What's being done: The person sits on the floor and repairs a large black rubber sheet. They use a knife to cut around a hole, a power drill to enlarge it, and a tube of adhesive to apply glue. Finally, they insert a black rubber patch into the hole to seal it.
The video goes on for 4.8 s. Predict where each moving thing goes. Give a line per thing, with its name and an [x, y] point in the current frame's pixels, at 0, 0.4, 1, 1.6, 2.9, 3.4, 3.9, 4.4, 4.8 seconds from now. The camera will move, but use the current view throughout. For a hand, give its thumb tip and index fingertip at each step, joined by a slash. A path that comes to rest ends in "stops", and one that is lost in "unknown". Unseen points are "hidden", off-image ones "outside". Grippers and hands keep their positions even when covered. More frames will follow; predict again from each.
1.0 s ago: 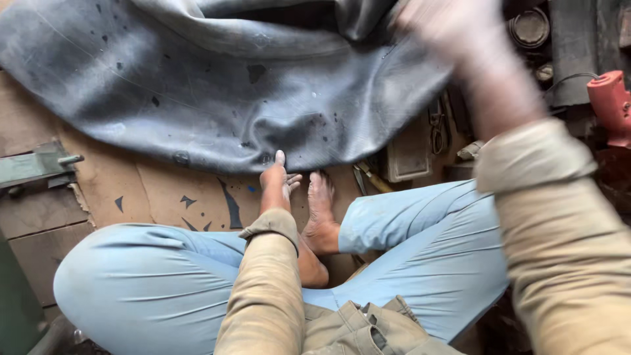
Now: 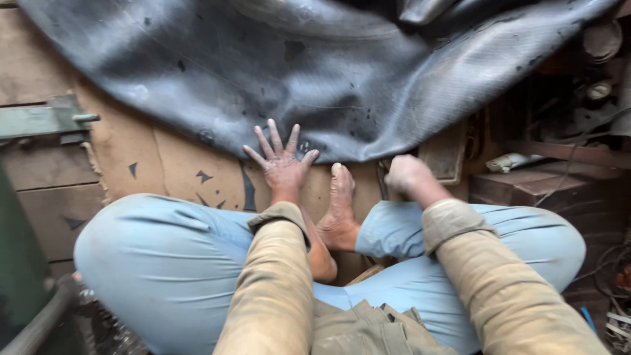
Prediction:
large black rubber sheet: [291, 69] [299, 72] [305, 73] [308, 77] [314, 80] [314, 77] [310, 74] stops
yellow-handled cutting tool: [393, 181] [388, 178] [319, 165] [314, 161] [327, 159] [329, 162] [326, 156] [331, 152] [328, 161]
left hand: [318, 152]/[297, 123] [321, 158]/[290, 137] [326, 164]/[290, 132] [311, 163]/[292, 133] [333, 165]/[298, 138] stops
right hand: [388, 178]/[395, 176] [390, 193]/[397, 186] [326, 167]/[336, 179] [319, 166]/[334, 172] [335, 160]/[336, 164] [331, 159]/[337, 171] [332, 152]/[342, 167] [334, 158]/[340, 171] [331, 158]/[345, 170]

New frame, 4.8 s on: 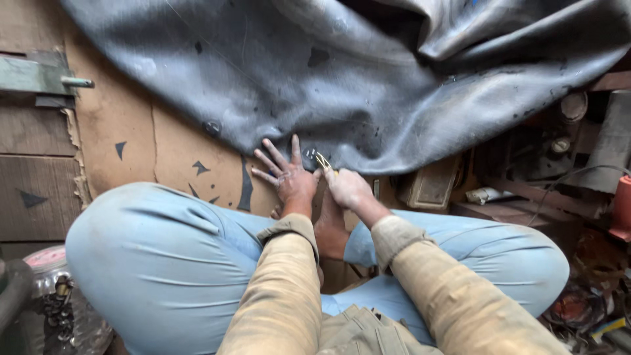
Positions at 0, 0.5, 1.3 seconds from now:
right hand: [325, 164]/[335, 177] [318, 166]/[334, 172] [318, 174]/[330, 177]

